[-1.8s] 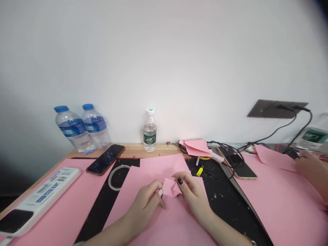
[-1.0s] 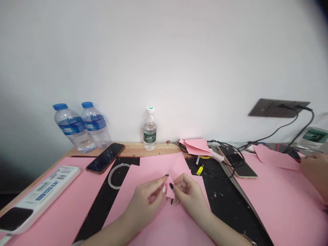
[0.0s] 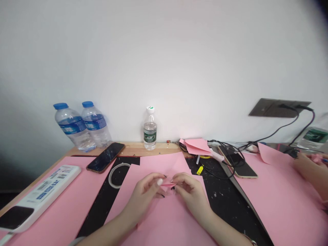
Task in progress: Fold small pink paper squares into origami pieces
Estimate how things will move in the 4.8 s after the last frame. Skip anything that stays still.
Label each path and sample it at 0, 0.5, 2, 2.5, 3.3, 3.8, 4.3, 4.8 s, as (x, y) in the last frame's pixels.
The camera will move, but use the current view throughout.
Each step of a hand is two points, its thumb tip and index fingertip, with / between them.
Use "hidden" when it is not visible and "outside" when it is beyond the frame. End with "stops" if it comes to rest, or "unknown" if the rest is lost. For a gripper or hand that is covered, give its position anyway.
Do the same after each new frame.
small folded pink origami paper: (168, 185) (167, 189) (162, 180) (168, 184) (170, 181) (167, 185) (165, 182) (165, 183)
left hand: (163, 180)/(165, 178) (164, 182)/(163, 178) (165, 181)/(169, 181) (166, 187)/(166, 177) (165, 188)/(171, 181) (169, 188)/(167, 185) (166, 184)/(167, 185) (167, 182)/(171, 183)
right hand: (174, 185)/(173, 185) (178, 178)/(172, 175) (173, 194)/(162, 176) (169, 185)/(174, 192) (172, 180)/(176, 187) (169, 182)/(174, 189) (172, 181)/(171, 180) (172, 181)/(169, 179)

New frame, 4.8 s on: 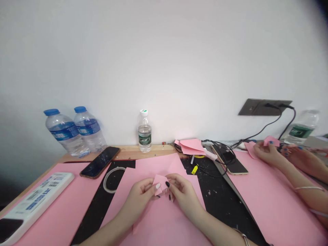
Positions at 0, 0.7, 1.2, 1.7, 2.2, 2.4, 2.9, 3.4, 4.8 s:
small folded pink origami paper: (160, 184) (162, 183) (162, 185) (162, 186) (163, 191) (163, 192) (164, 194) stops
left hand: (163, 183)/(166, 184) (161, 184)/(167, 184) (164, 189)/(169, 184) (164, 189)/(169, 185) (164, 187)/(169, 183) (164, 188)/(169, 187) (167, 190)/(171, 196) (166, 189)/(164, 200) (165, 190)/(165, 204)
right hand: (167, 182)/(165, 180) (165, 187)/(163, 175) (166, 187)/(163, 176) (168, 184)/(165, 184) (166, 186)/(170, 191) stops

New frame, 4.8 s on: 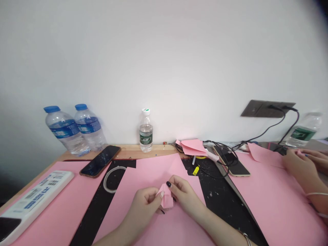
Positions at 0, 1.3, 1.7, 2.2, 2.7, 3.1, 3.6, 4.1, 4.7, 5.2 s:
small folded pink origami paper: (166, 197) (165, 186) (163, 186) (164, 187) (163, 186) (162, 187) (162, 184) (162, 192) stops
left hand: (166, 190)/(166, 205) (164, 186)/(166, 193) (164, 186)/(165, 193) (166, 187)/(166, 192) (166, 186)/(167, 191) (167, 190)/(168, 191) (156, 177)/(163, 177) (162, 187)/(163, 176) (165, 190)/(167, 179) (165, 190)/(169, 182)
right hand: (167, 181)/(172, 191) (171, 188)/(173, 197) (167, 192)/(169, 198) (172, 184)/(174, 192) (169, 187)/(177, 198) (168, 188)/(176, 198) (174, 184)/(169, 189) (162, 203)/(163, 185) stops

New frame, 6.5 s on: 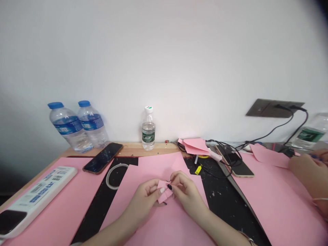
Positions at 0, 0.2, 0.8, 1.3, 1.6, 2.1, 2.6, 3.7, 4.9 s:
small folded pink origami paper: (165, 191) (164, 191) (165, 191) (165, 193) (165, 195) (162, 188) (166, 185) stops
left hand: (168, 188)/(171, 185) (167, 186)/(171, 184) (167, 188)/(171, 184) (168, 188)/(158, 197) (170, 189)/(166, 193) (164, 181)/(161, 194) (167, 184)/(166, 193) (167, 185)/(169, 189) (171, 192)/(168, 197)
right hand: (171, 184)/(174, 190) (169, 188)/(172, 188) (171, 183)/(177, 190) (171, 183)/(175, 188) (172, 184)/(179, 194) (169, 191)/(172, 193) (171, 187)/(174, 192) (171, 184)/(176, 196) (170, 189)/(175, 203)

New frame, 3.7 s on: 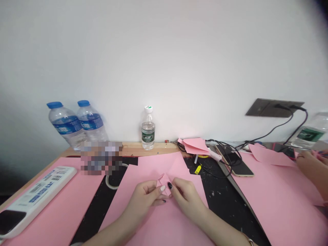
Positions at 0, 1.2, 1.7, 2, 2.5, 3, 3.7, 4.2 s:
small folded pink origami paper: (166, 184) (165, 185) (164, 187) (164, 191) (165, 192) (165, 196) stops
left hand: (167, 185)/(169, 189) (171, 192)/(168, 197) (169, 195)/(166, 179) (164, 184)/(162, 191) (163, 194)/(163, 200) (161, 197)/(164, 205) (166, 198)/(159, 207) (164, 188)/(154, 207)
right hand: (171, 183)/(176, 195) (169, 189)/(175, 203) (169, 190)/(179, 201) (168, 190)/(177, 198) (170, 189)/(172, 198) (168, 195)/(172, 202) (169, 193)/(176, 202) (171, 186)/(179, 199)

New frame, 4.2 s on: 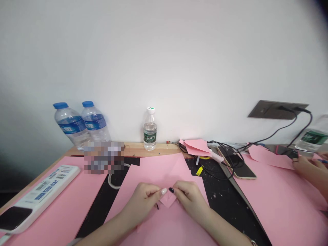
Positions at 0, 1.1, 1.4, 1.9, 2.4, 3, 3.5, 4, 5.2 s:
small folded pink origami paper: (168, 197) (165, 195) (167, 189) (170, 190) (166, 191) (165, 187) (165, 188) (164, 188) (166, 183)
left hand: (166, 189)/(156, 207) (168, 195)/(169, 200) (168, 191)/(163, 196) (169, 206)/(175, 203) (169, 194)/(165, 178) (170, 188)/(171, 191) (170, 188)/(171, 194) (168, 188)/(170, 195) (166, 185)/(165, 191)
right hand: (172, 187)/(180, 200) (170, 190)/(177, 200) (171, 185)/(177, 193) (165, 202)/(169, 200) (169, 188)/(170, 195) (169, 184)/(173, 187) (170, 183)/(176, 191) stops

